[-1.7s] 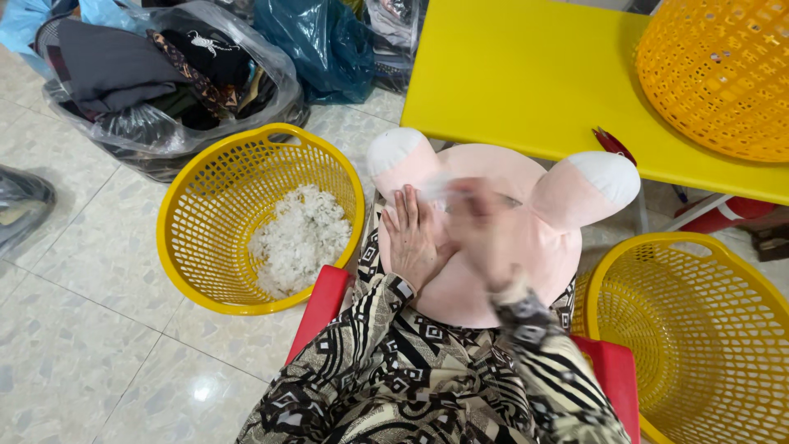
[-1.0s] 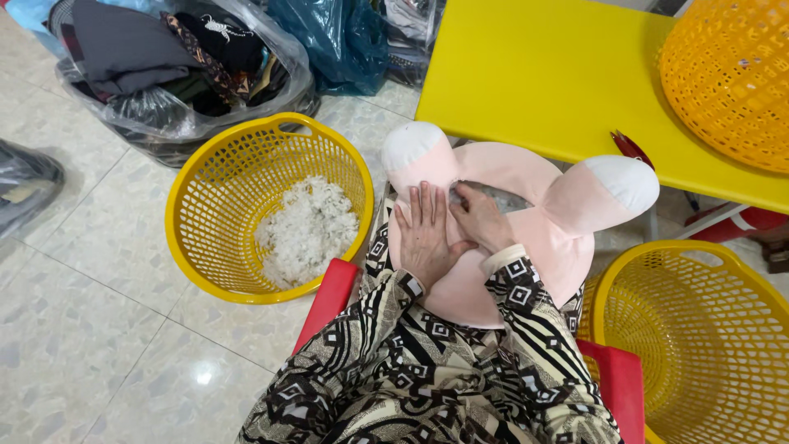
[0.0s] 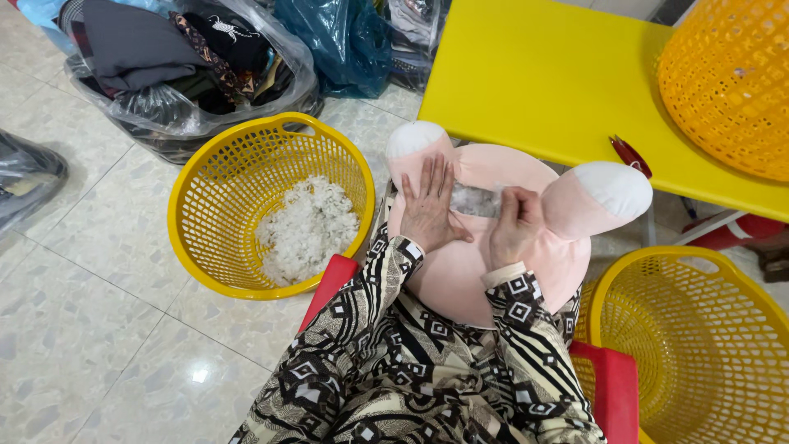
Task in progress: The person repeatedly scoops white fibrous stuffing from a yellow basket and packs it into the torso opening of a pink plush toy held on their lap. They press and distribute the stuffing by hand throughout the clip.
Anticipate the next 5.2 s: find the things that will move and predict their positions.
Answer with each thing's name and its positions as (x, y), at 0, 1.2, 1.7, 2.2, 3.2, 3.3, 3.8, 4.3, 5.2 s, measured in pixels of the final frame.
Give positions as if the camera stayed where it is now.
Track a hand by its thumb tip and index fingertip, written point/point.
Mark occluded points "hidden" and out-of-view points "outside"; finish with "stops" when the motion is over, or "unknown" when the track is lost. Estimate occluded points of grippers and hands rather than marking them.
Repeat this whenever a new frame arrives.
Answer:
tuft of white stuffing: hidden hidden (450, 188) (434, 188) hidden hidden hidden hidden hidden
tuft of white stuffing: hidden hidden hidden hidden hidden (457, 190) (475, 190) (442, 159) hidden
left hand: (470, 242)/(445, 163) (459, 195)/(466, 182) (450, 184)/(450, 176) (416, 183)/(418, 175) (462, 232)/(428, 168) (454, 221)/(431, 165) (464, 236)/(423, 166) (467, 229)/(429, 171) (464, 237)/(424, 169)
right hand: (507, 191)/(505, 191) (428, 269)/(442, 235) (418, 274)/(428, 229) (417, 275)/(427, 229) (468, 224)/(472, 214) (455, 208)/(468, 186) (495, 193)/(494, 189) (461, 170)/(459, 163) (466, 189)/(465, 183)

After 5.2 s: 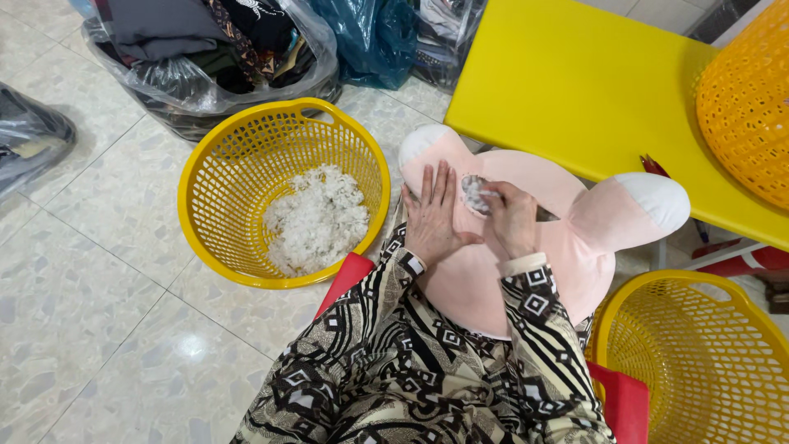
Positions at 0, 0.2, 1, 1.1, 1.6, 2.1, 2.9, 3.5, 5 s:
tuft of white stuffing: (476, 192) (483, 194) (571, 143) (474, 143) hidden hidden hidden hidden hidden
tuft of white stuffing: hidden hidden hidden hidden hidden hidden hidden (441, 174) (484, 241)
left hand: (480, 244)/(447, 170) (482, 243)/(447, 169) (482, 241)/(449, 171) (482, 240)/(449, 172) (479, 243)/(446, 171) (493, 208)/(488, 183) (493, 233)/(496, 230) (434, 160)/(438, 152) (475, 241)/(485, 236)
right hand: (487, 195)/(487, 188) (506, 198)/(504, 189) (594, 163)/(605, 154) (502, 160)/(503, 148) (537, 212)/(531, 192) (485, 264)/(543, 219) (490, 261)/(559, 228) (489, 263)/(555, 228) (483, 250)/(502, 222)

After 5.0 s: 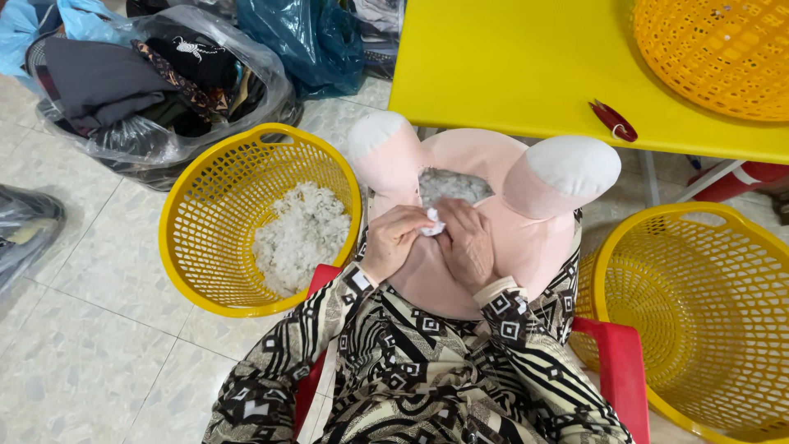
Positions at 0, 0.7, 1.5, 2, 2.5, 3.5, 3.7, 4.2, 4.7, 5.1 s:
tuft of white stuffing: hidden hidden hidden (478, 201) (341, 180) hidden hidden hidden hidden hidden
left hand: (423, 225)/(430, 219) (335, 206)/(334, 186) (446, 244)/(395, 196) (449, 249)/(398, 196) (437, 242)/(394, 193) (450, 246)/(403, 194) (453, 247)/(403, 194) (424, 213)/(382, 188) (446, 231)/(422, 195) (444, 192)/(445, 188)
right hand: (437, 233)/(447, 201) (443, 226)/(452, 198) (426, 223)/(431, 202) (471, 197)/(474, 190) (360, 217)/(369, 175) (432, 203)/(431, 200) (448, 194)/(448, 192) (310, 232)/(295, 197) (436, 261)/(453, 228) (435, 262)/(446, 229)

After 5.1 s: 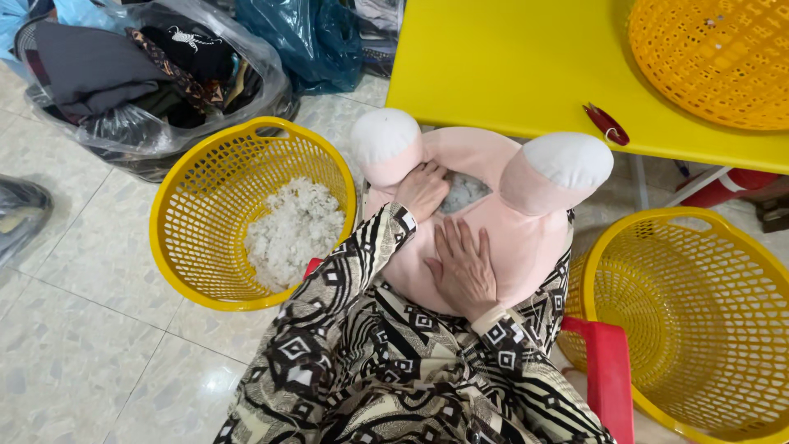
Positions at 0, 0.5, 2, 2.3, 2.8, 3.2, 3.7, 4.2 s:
pink plush toy: (473, 222) (470, 219) (458, 229) (454, 249) (453, 221) stops
left hand: (438, 190)/(438, 187) (429, 178)/(438, 171) (438, 185)/(429, 191) (423, 203)/(413, 217) (426, 138)/(422, 135) (468, 250)/(471, 217) (465, 218)/(445, 155) (447, 222)/(443, 163)
right hand: (427, 259)/(439, 227) (424, 258)/(436, 225) (481, 186)/(491, 183) (494, 222)/(497, 231) (486, 154)/(488, 165) (492, 150)/(490, 162) (493, 157)/(492, 157) (480, 155)/(471, 161)

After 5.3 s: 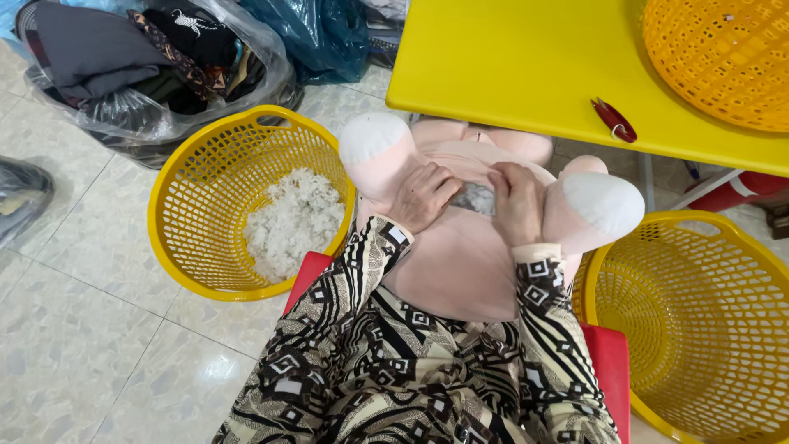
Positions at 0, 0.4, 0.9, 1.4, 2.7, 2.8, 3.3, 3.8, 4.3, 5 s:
tuft of white stuffing: hidden hidden hidden hidden hidden hidden (457, 201) (393, 182) hidden hidden
left hand: (451, 194)/(457, 185) (473, 220)/(479, 184) (445, 200)/(447, 194) (419, 193)/(423, 188) (454, 245)/(454, 161) (454, 238)/(447, 166) (446, 198)/(457, 191) (379, 158)/(387, 156) (331, 186)/(329, 166) (433, 214)/(442, 208)
right hand: (492, 172)/(493, 167) (480, 169)/(475, 172) (477, 175)/(483, 166) (450, 208)/(452, 183) (490, 163)/(495, 169) (489, 161)/(498, 160) (482, 173)/(479, 163) (480, 178)/(488, 160) (484, 171)/(498, 164) (486, 174)/(494, 168)

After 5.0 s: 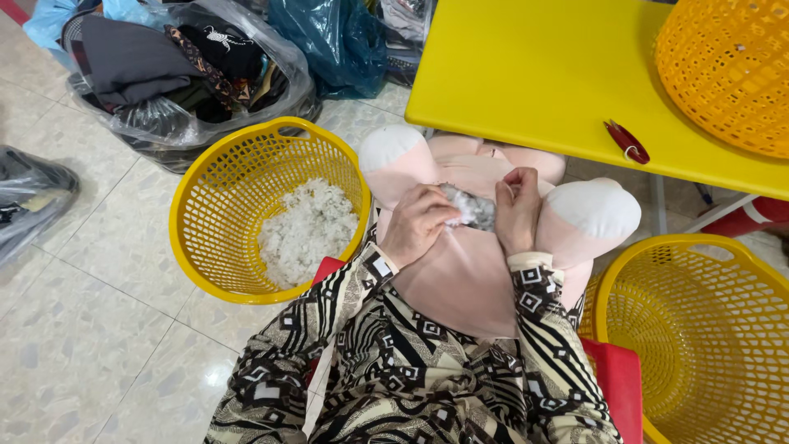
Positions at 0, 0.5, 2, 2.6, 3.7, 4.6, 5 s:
tuft of white stuffing: (459, 207) (444, 200) hidden hidden hidden hidden hidden
tuft of white stuffing: hidden hidden (442, 203) (464, 211) (401, 229) (402, 230) (386, 236)
left hand: (446, 222)/(455, 216) (428, 196)/(436, 189) (450, 244)/(433, 163) (462, 223)/(470, 169) (456, 217)/(440, 165) (459, 221)/(465, 186) (463, 215)/(468, 183)
right hand: (498, 185)/(506, 179) (468, 216)/(462, 206) (458, 210)/(452, 200) (471, 214)/(466, 209) (462, 204)/(460, 197) (431, 225)/(419, 224) (393, 237)/(393, 234)

